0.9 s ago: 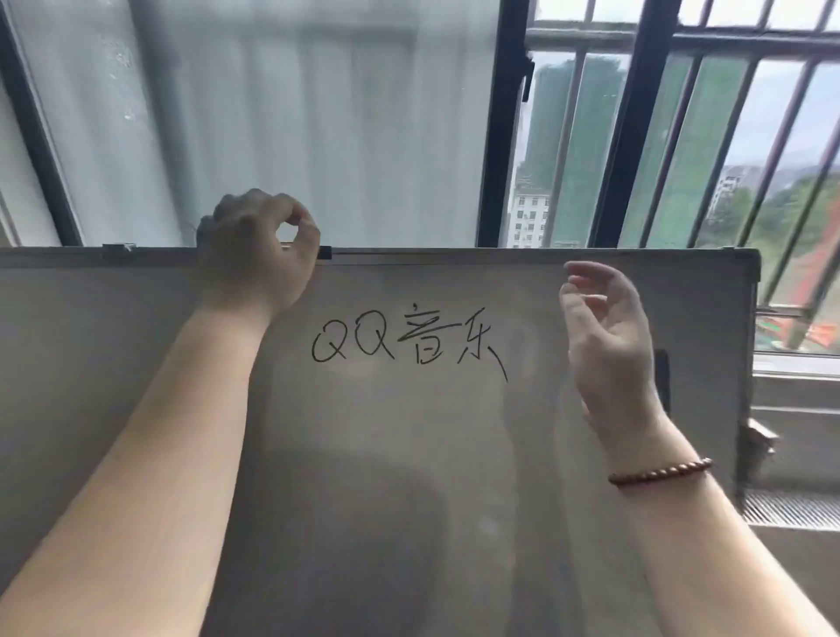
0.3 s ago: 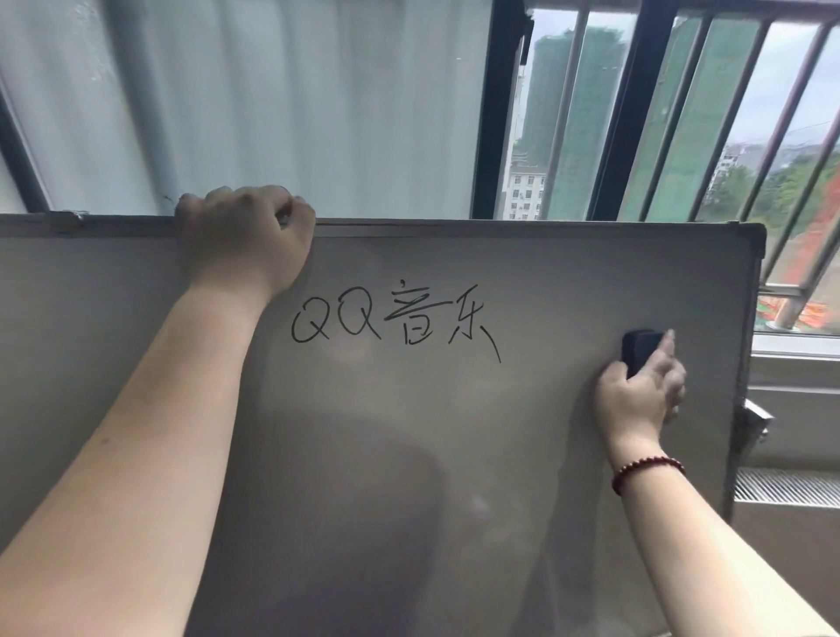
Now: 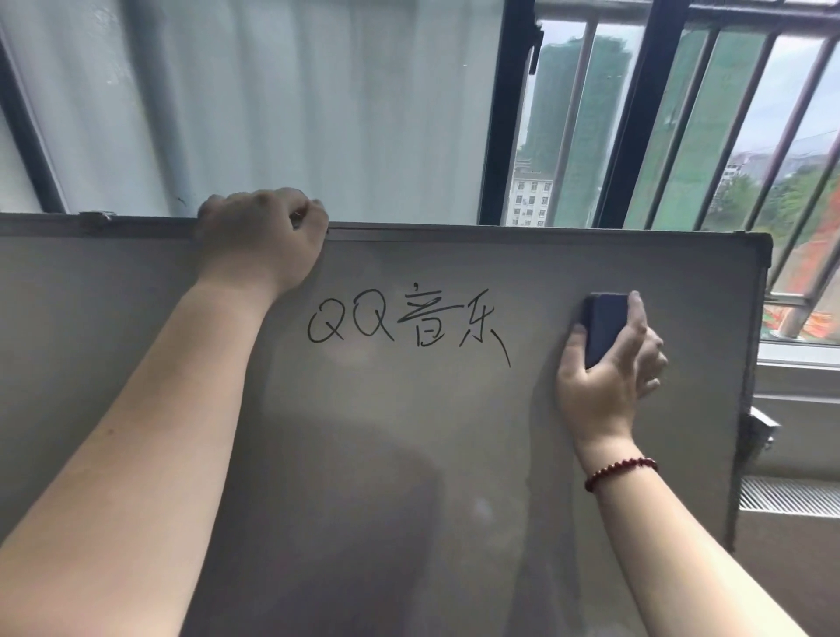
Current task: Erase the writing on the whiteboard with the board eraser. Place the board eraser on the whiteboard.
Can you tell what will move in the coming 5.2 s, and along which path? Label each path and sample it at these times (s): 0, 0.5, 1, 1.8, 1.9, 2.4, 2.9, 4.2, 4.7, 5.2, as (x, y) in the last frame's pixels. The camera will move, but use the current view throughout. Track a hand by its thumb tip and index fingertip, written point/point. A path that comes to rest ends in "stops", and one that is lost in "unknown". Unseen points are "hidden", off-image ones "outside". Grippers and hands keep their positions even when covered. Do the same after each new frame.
dark blue board eraser: (608, 339) (561, 325) (319, 384) (384, 315) (438, 291) (526, 309) (467, 380) (584, 320) stops
framed whiteboard: (352, 483) (352, 483) (352, 483) (352, 483) (352, 483) (352, 483) (352, 483) (394, 492) (481, 414) (485, 381)
left hand: (314, 191)/(306, 219) (263, 188)/(253, 233) (260, 190)/(255, 234) (272, 191)/(267, 233) (272, 193)/(267, 233) (271, 195)/(268, 236) (269, 199)/(266, 238) (302, 316)/(280, 222) (394, 278)/(380, 208) (412, 270)/(401, 206)
right hand: (580, 328)/(634, 297) (546, 315)/(582, 284) (308, 407)/(303, 360) (371, 331)/(372, 285) (416, 294)/(445, 254) (502, 301)/(536, 268) (450, 396)/(453, 353) (529, 275)/(509, 223) (587, 263)/(572, 218) (585, 256)/(581, 215)

